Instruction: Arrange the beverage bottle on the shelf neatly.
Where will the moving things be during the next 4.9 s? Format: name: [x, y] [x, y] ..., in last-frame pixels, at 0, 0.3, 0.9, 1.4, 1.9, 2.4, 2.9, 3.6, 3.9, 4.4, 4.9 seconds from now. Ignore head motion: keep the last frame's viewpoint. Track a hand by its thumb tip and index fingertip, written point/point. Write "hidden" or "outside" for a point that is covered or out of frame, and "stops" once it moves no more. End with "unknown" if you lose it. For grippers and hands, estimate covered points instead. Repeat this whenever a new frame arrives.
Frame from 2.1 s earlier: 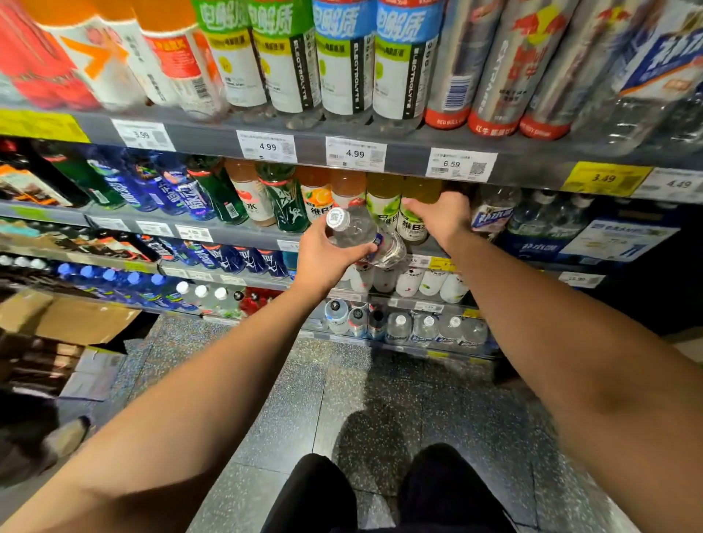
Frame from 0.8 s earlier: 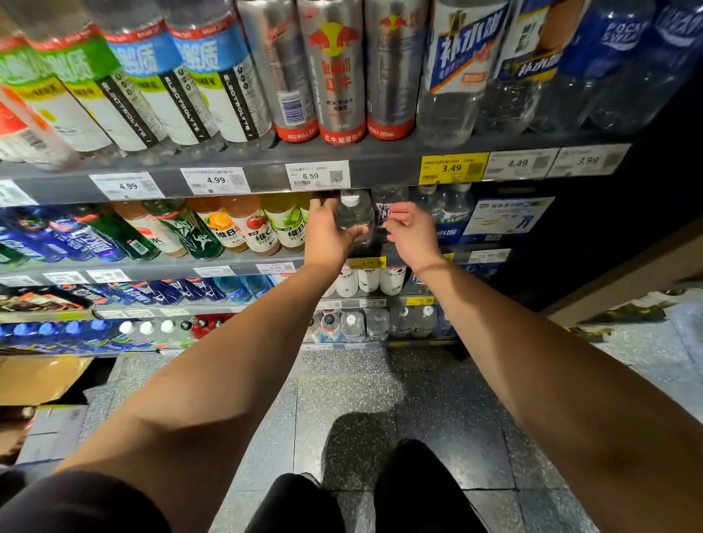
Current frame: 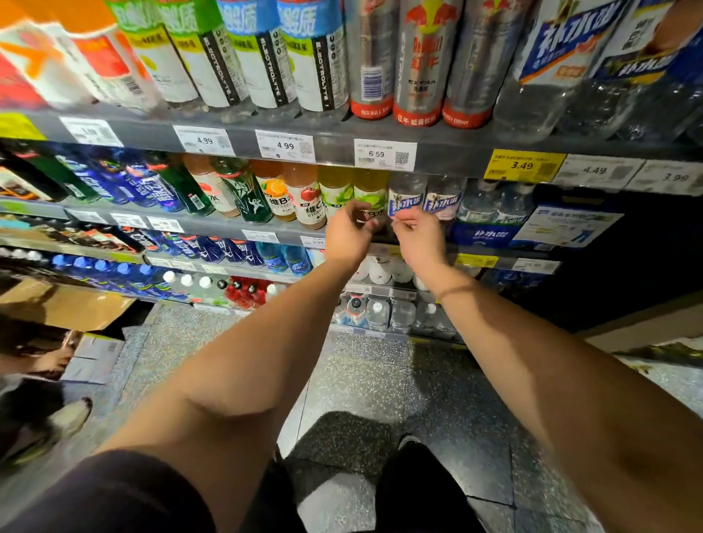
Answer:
peach drink bottle with white label: [213, 187] [213, 187] [213, 187] [213, 185] [210, 186] [219, 191] [252, 189] [259, 188] stops
green bottle with red stripe: [246, 190] [246, 190] [246, 190] [244, 190] [244, 187] [273, 211] [280, 216] [217, 179] [215, 182] stops
left hand: [373, 222]/[371, 210] [280, 231]/[275, 219] [177, 196]/[170, 173] [201, 185]/[193, 172] [199, 201]/[180, 168] [209, 203]/[196, 177] [241, 181]/[235, 181] [161, 203]/[160, 192] [153, 206]/[147, 191] [146, 203]/[139, 189] [123, 201]/[114, 189]
right hand: [397, 223]/[393, 220] [318, 226]/[312, 226] [213, 182]/[244, 178] [213, 183]/[229, 173] [209, 193]/[239, 165] [228, 217]/[266, 205] [238, 219]/[277, 202] [175, 188]/[209, 171] [175, 180]/[212, 170] [190, 198]/[193, 199] [130, 198]/[142, 199]

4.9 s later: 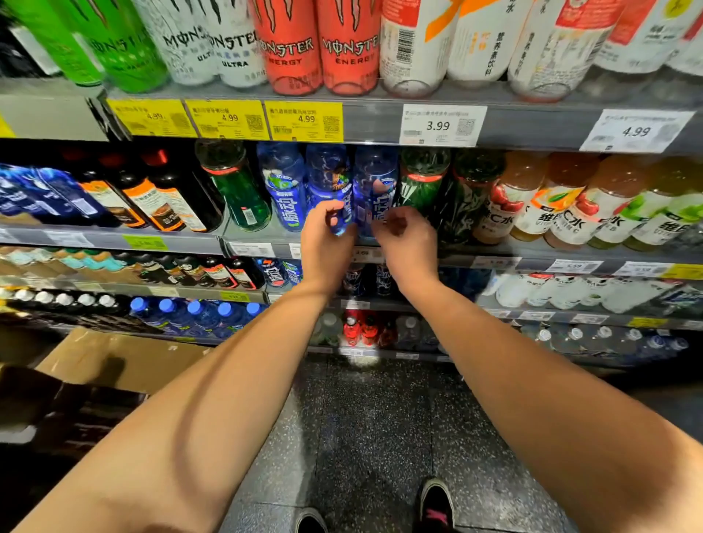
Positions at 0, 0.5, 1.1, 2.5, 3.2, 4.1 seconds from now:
green bottle with red stripe: [235, 185] [233, 183] [225, 187] [181, 228] [208, 225] [259, 222]
blue Mizone bottle: [286, 187] [286, 187] [287, 185] [220, 187] stops
blue Mizone bottle: [328, 181] [328, 181] [328, 181] hidden [307, 181] [264, 181]
left hand: [352, 227]/[354, 211] [256, 211]/[232, 190] [251, 194]/[218, 186] [212, 236]/[185, 229] [236, 233]/[211, 225] [289, 236]/[260, 222]
right hand: [373, 222]/[383, 223] [283, 220]/[307, 203] [278, 208]/[314, 192] [241, 206]/[271, 194] [299, 199]/[330, 194] [351, 214]/[383, 196]

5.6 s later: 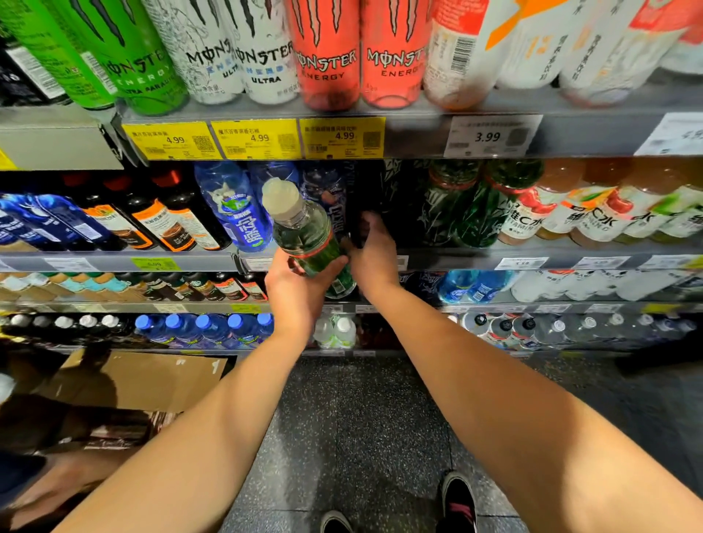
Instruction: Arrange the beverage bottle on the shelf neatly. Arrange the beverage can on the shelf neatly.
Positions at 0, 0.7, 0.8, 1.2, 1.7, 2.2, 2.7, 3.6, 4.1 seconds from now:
green bottle with red stripe: [309, 238] [373, 206] [381, 205] [391, 199] [400, 200] stops
left hand: [343, 260]/[313, 243] [404, 228]/[378, 216] [408, 226]/[381, 209] [417, 213]/[388, 194] [415, 227]/[389, 205] [410, 227]/[389, 207] [373, 236]/[357, 225] unknown
right hand: [344, 239]/[360, 217] [440, 244]/[441, 234] [447, 244]/[449, 235] [477, 230]/[496, 220] [476, 220]/[508, 207] [480, 224]/[499, 206] [415, 241]/[425, 227] unknown

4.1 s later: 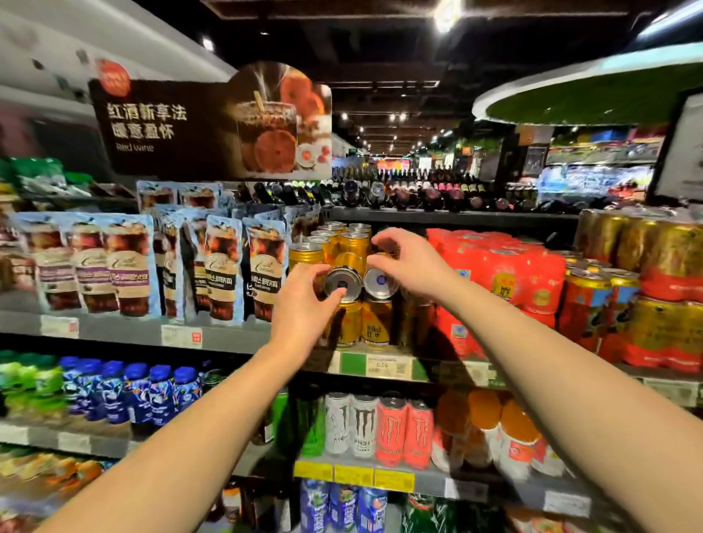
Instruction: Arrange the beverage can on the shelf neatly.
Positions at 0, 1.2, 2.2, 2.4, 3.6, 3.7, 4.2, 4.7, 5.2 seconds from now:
gold Red Bull can: [345, 279] [346, 263] [344, 270] [345, 271] [344, 283] stops
gold Red Bull can: [417, 290] [417, 290] [417, 290] [417, 290] [420, 282] [420, 281] [420, 278] [421, 268] [421, 272]
left hand: [345, 286]/[326, 265] [332, 289]/[331, 282] [341, 299]/[337, 295] [341, 300]/[337, 297] [399, 272]/[378, 242] [400, 269]/[376, 243] [397, 270]/[374, 260] [392, 259]/[374, 249] [392, 263]/[382, 244]
right hand: [367, 258]/[372, 244] [342, 246]/[347, 247] [340, 264]/[355, 250] [340, 262]/[355, 250] [408, 276]/[417, 257] [407, 276]/[415, 255] [406, 273]/[415, 265] [407, 268]/[421, 246] [414, 273]/[409, 242]

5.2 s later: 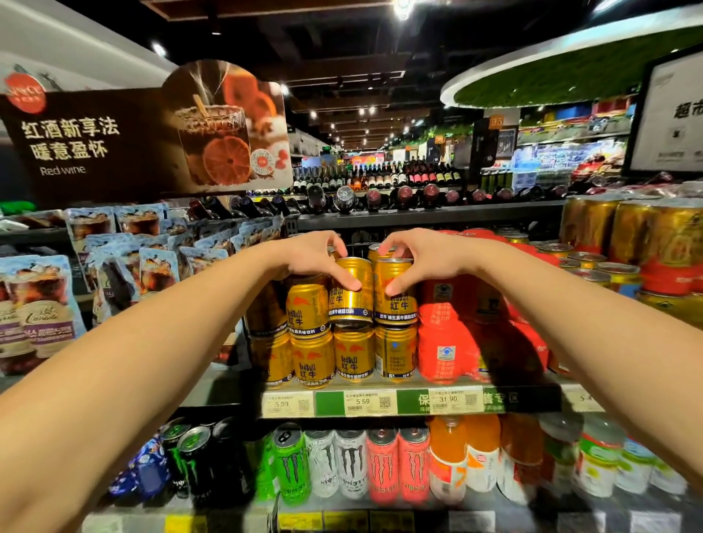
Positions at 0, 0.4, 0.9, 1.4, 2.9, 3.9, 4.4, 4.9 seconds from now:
left hand: [360, 284]/[348, 259] [361, 290]/[354, 261] [374, 302]/[341, 273] [366, 293]/[341, 271] [325, 307]/[317, 260] [272, 501]/[266, 483] [267, 459]/[263, 424] [269, 454]/[246, 441]
right hand: [387, 292]/[379, 255] [387, 297]/[380, 264] [387, 306]/[377, 263] [389, 295]/[380, 268] [388, 300]/[382, 257] [329, 521]/[338, 496] [276, 460]/[291, 422] [276, 456]/[295, 435]

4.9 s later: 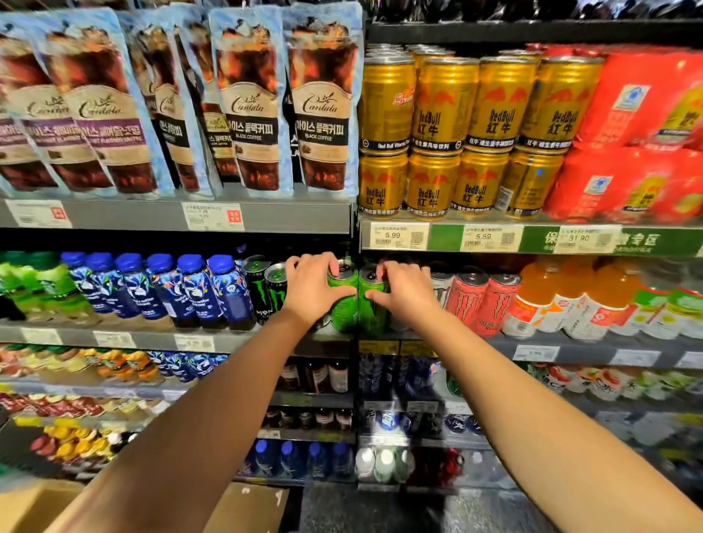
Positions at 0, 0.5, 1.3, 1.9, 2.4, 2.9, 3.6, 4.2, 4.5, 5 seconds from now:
left hand: [358, 290]/[335, 277] [347, 293]/[339, 273] [413, 289]/[408, 272] [429, 300]/[422, 286] [447, 285]/[440, 283] [444, 280]/[442, 287] [527, 308]/[530, 297] [557, 291]/[526, 282] [563, 291]/[532, 285] [582, 291]/[562, 269]
right hand: [363, 292]/[379, 276] [364, 293]/[380, 267] [465, 296]/[470, 276] [473, 288]/[475, 286] [507, 299]/[510, 283] [515, 283]/[505, 279] [564, 306]/[566, 295] [608, 297]/[642, 280] [600, 299]/[631, 282] [629, 312]/[651, 286]

